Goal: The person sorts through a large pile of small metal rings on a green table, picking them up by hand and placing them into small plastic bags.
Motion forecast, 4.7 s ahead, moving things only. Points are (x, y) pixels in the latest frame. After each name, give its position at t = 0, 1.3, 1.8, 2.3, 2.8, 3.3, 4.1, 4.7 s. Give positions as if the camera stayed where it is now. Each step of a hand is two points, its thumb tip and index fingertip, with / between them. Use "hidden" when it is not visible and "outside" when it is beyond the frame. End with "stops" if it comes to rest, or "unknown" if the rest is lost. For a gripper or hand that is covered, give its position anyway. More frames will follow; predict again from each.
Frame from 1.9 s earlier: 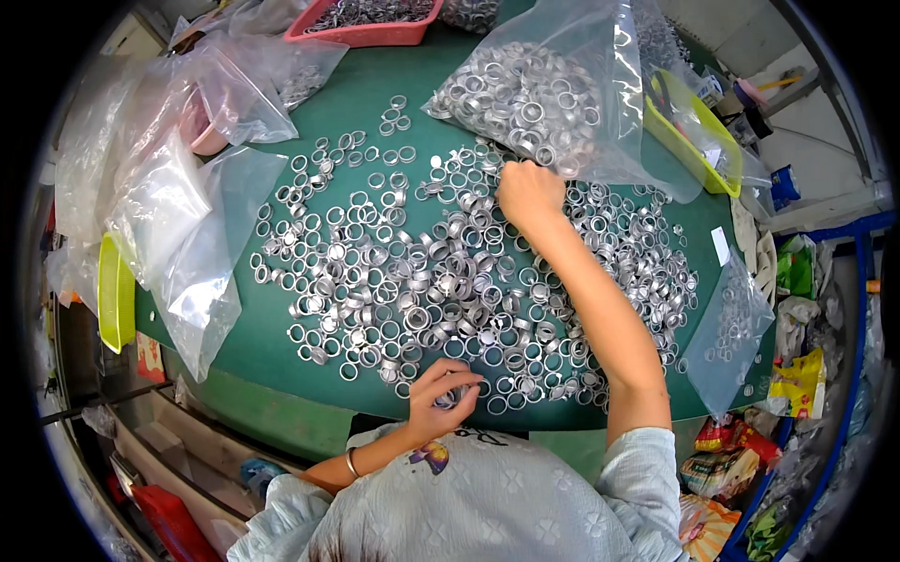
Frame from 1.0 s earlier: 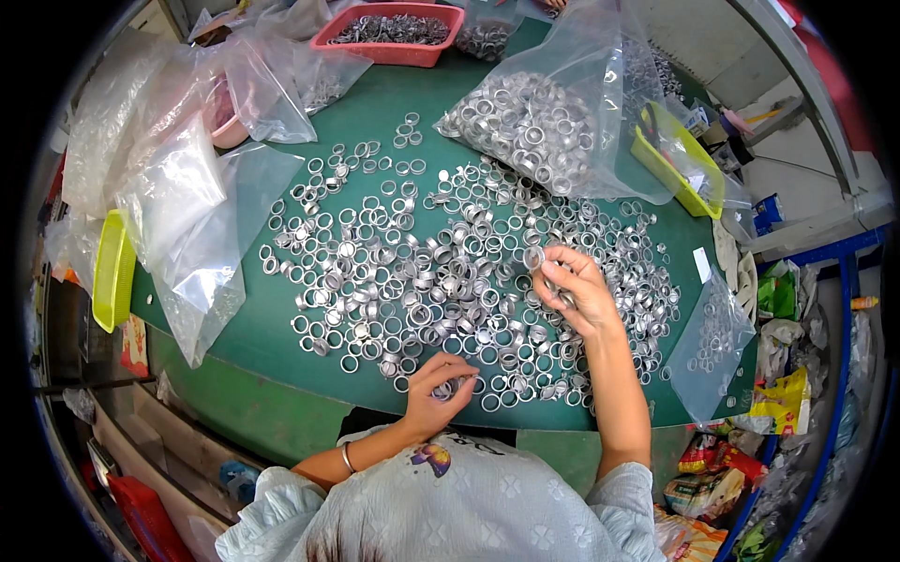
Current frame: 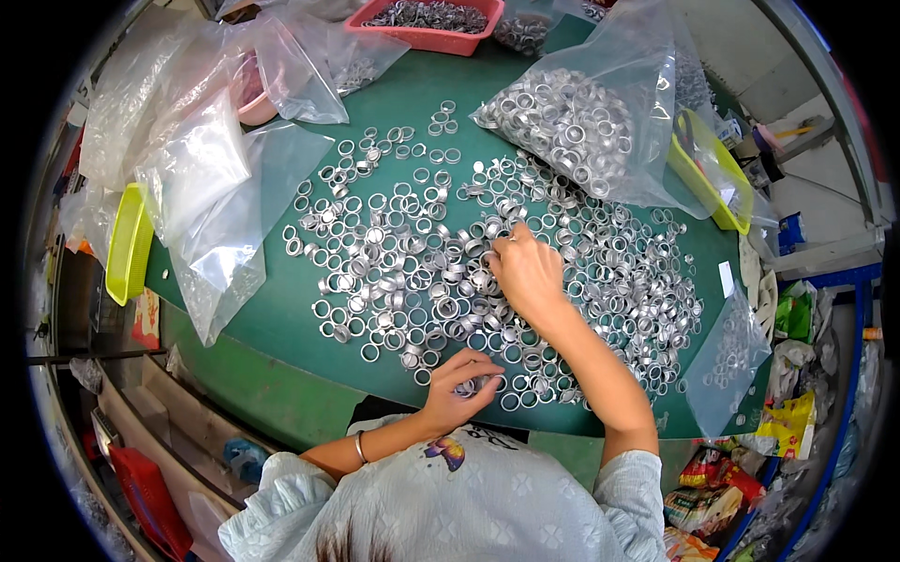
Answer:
right hand: (497, 257)/(501, 250) (646, 101)/(651, 92) (507, 274)/(498, 254) (531, 312)/(532, 293) (508, 294)/(510, 273) (485, 287)/(487, 273) (487, 271)/(488, 249) (505, 269)/(499, 258)

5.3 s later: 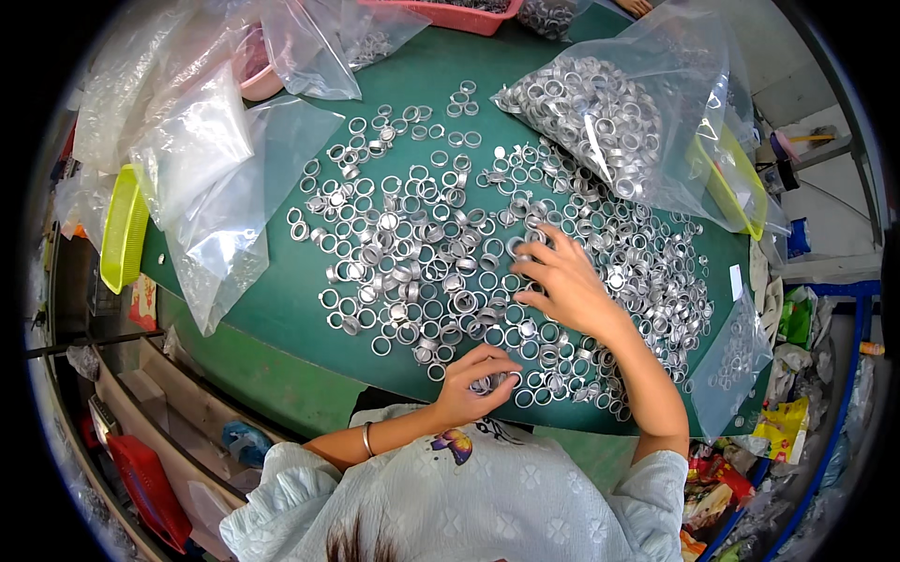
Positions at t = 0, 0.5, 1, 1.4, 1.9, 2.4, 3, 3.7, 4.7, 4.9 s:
handful of metal rings: (484, 384) (484, 382) (483, 382) (484, 382) (484, 382) (483, 382) (481, 381) (480, 376) (512, 368) (520, 378)
pair of thick metal rings: hidden hidden hidden hidden hidden (567, 220) (584, 282) (625, 304) hidden hidden
left hand: (512, 379)/(518, 367) (512, 378)/(519, 366) (512, 379)/(518, 367) (508, 378)/(515, 367) (509, 378)/(516, 366) (510, 378)/(516, 366) (508, 377)/(515, 365) (505, 373)/(511, 362) (504, 326)/(531, 324) (513, 341)/(542, 333)
right hand: (521, 292)/(518, 263) (497, 238)/(497, 228) (521, 267)/(527, 262) (556, 343)/(563, 340) (591, 230)/(583, 221) (578, 228)/(578, 224) (611, 266)/(571, 254) (617, 324)/(609, 269) (615, 368)/(586, 334) (604, 379)/(584, 338)

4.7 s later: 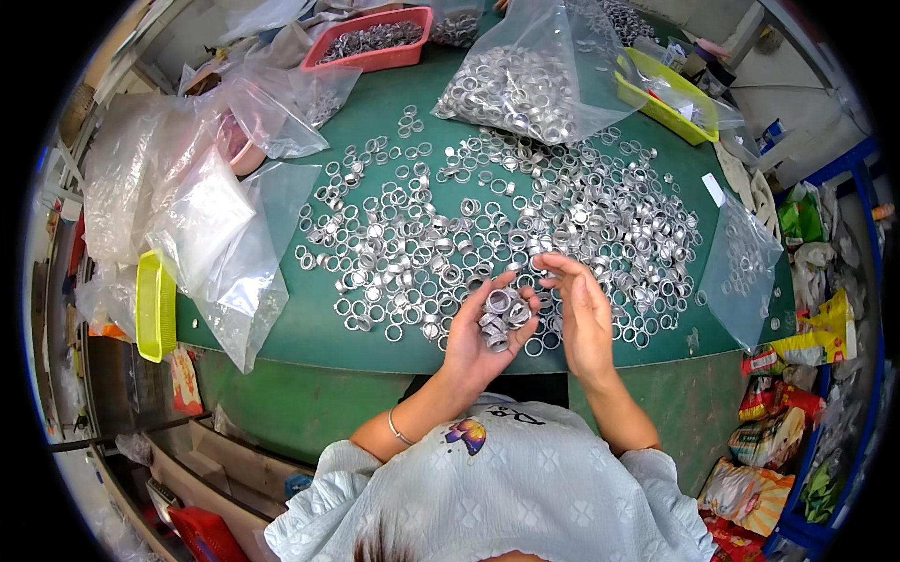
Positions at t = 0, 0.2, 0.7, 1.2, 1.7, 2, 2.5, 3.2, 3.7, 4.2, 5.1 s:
handful of metal rings: (502, 316) (507, 318) (593, 327) (700, 374) (707, 382) (725, 338) (739, 289) hidden hidden hidden hidden
left hand: (482, 281)/(505, 273) (488, 286)/(512, 273) (598, 328)/(610, 292) (701, 316)/(715, 310) (706, 296)/(705, 291) (731, 280)/(727, 275) (746, 274)/(748, 271) (532, 298)/(542, 269) (456, 330)/(412, 290) (463, 317)/(422, 275) (481, 259)/(461, 217)
right hand: (580, 274)/(546, 258) (577, 289)/(546, 262) (605, 307)/(593, 281) (720, 367)/(716, 355) (726, 374)/(722, 363) (742, 327)/(734, 309) (766, 262)/(760, 250) (686, 323)/(694, 311) (616, 297)/(641, 264) (572, 337)/(585, 284) (532, 266)/(536, 229)

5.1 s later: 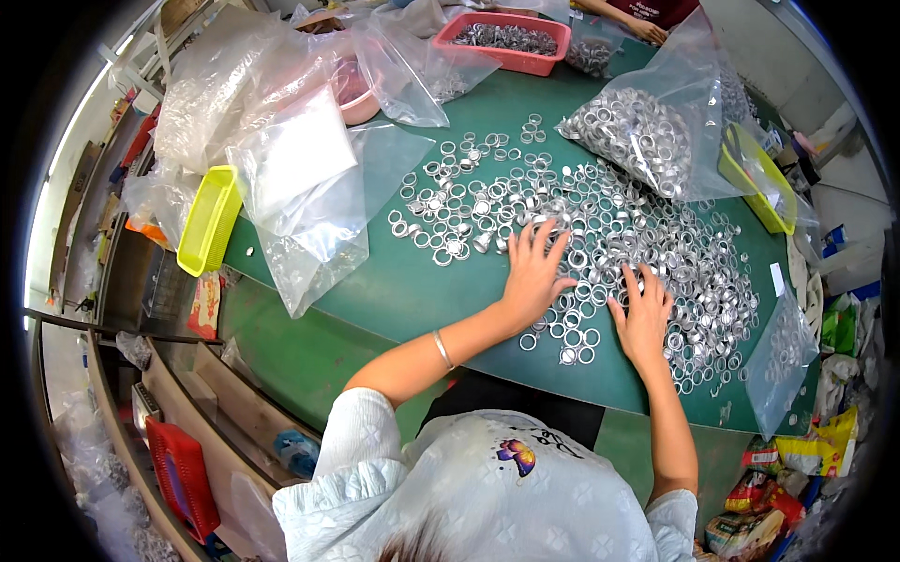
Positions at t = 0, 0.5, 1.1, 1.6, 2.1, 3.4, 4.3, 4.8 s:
small handful of capped metal rings: hidden hidden (449, 255) (464, 293) hidden (533, 306) (500, 300) (476, 307)
silver metal ring: hidden hidden hidden hidden hidden (626, 311) (608, 303) (731, 143)
left hand: (571, 281)/(567, 236) (501, 296)/(508, 267) (456, 258)/(457, 243) (467, 292)/(477, 282) (523, 315)/(530, 300) (539, 311)/(534, 304) (510, 300)/(512, 298) (493, 304)/(491, 305)
right hand: (613, 302)/(627, 269) (543, 353)/(549, 312) (607, 271)/(612, 256) (587, 297)/(590, 283) (580, 343)/(587, 325) (621, 311)/(622, 292) (617, 301)/(614, 290) (736, 128)/(739, 123)

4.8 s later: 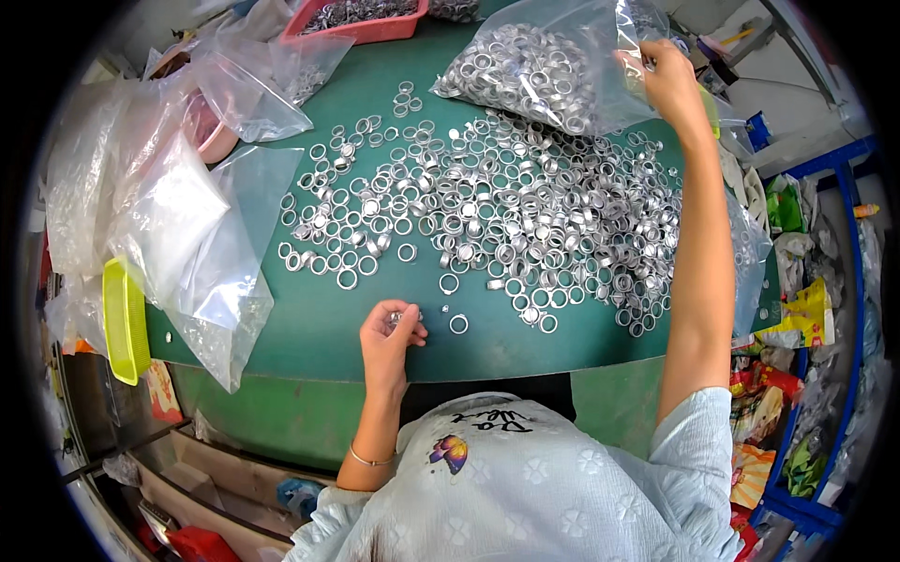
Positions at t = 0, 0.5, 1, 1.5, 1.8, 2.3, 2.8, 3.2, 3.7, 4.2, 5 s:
small handful of capped metal rings: (398, 319) (394, 314) (431, 342) (436, 325) (426, 333) (419, 334) (418, 328) (417, 327) (412, 341) (405, 348) (306, 319)
wide silver metal ring: hidden hidden hidden hidden (578, 236) (586, 272) (600, 238) (612, 202) (504, 297) (539, 252) hidden
left hand: (413, 309)/(413, 311) (402, 311)/(400, 287) (453, 337)/(445, 316) (453, 322)/(450, 302) (442, 320)/(441, 308) (435, 320)/(436, 310) (433, 313)/(432, 304) (430, 314)/(425, 296) (404, 327)/(415, 290) (374, 319)/(413, 300) (311, 306)/(302, 284)
right hand: (641, 43)/(643, 37) (572, 227)/(558, 206) (485, 284)/(472, 256) (578, 243)/(577, 231) (576, 250)/(583, 246) (568, 289)/(587, 260) (648, 56)/(660, 60) (610, 210)/(587, 171) (503, 312)/(490, 277) (532, 265)/(541, 239) (408, 277)/(389, 260)

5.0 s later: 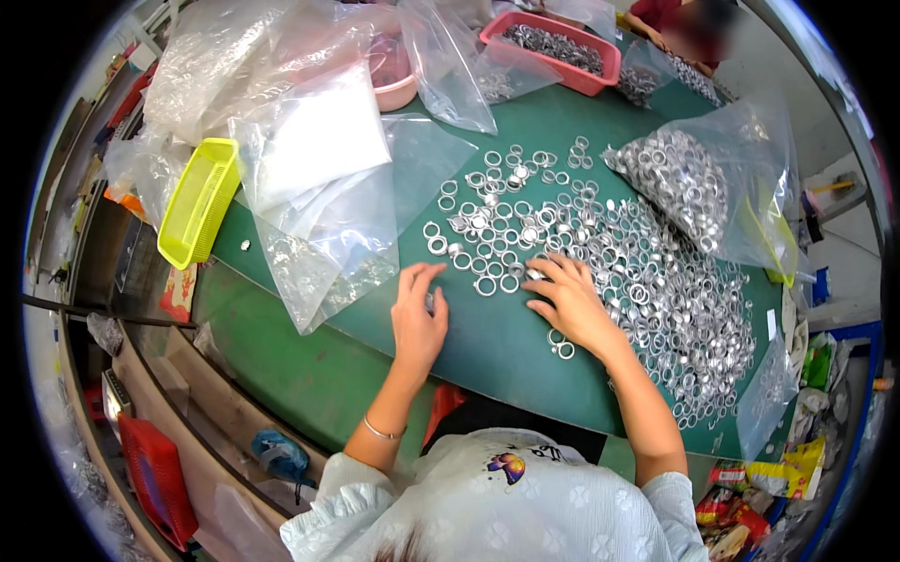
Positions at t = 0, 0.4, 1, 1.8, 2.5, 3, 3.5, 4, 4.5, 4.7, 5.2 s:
small handful of capped metal rings: (429, 301) (453, 264) (484, 215) (441, 191) (435, 195) (442, 201) (480, 235) (541, 354) (583, 397) (597, 400) (641, 413)
left hand: (438, 290)/(443, 267) (458, 223)/(459, 215) (479, 186)/(498, 196) (436, 170)/(434, 162) (434, 169)/(439, 161) (440, 180)/(449, 174) (485, 207)/(493, 199) (550, 325)/(556, 333) (596, 377)/(603, 373) (611, 379)/(617, 380) (657, 386)/(662, 390)
right hand: (535, 307)/(526, 285) (485, 235)/(478, 217) (531, 168)/(531, 160) (490, 234)/(484, 209) (576, 286)/(589, 243) (603, 348)/(610, 323) (658, 353)/(663, 348) (581, 354)/(598, 324) (667, 333)/(700, 316) (643, 361)/(660, 337) (719, 378)/(721, 376)

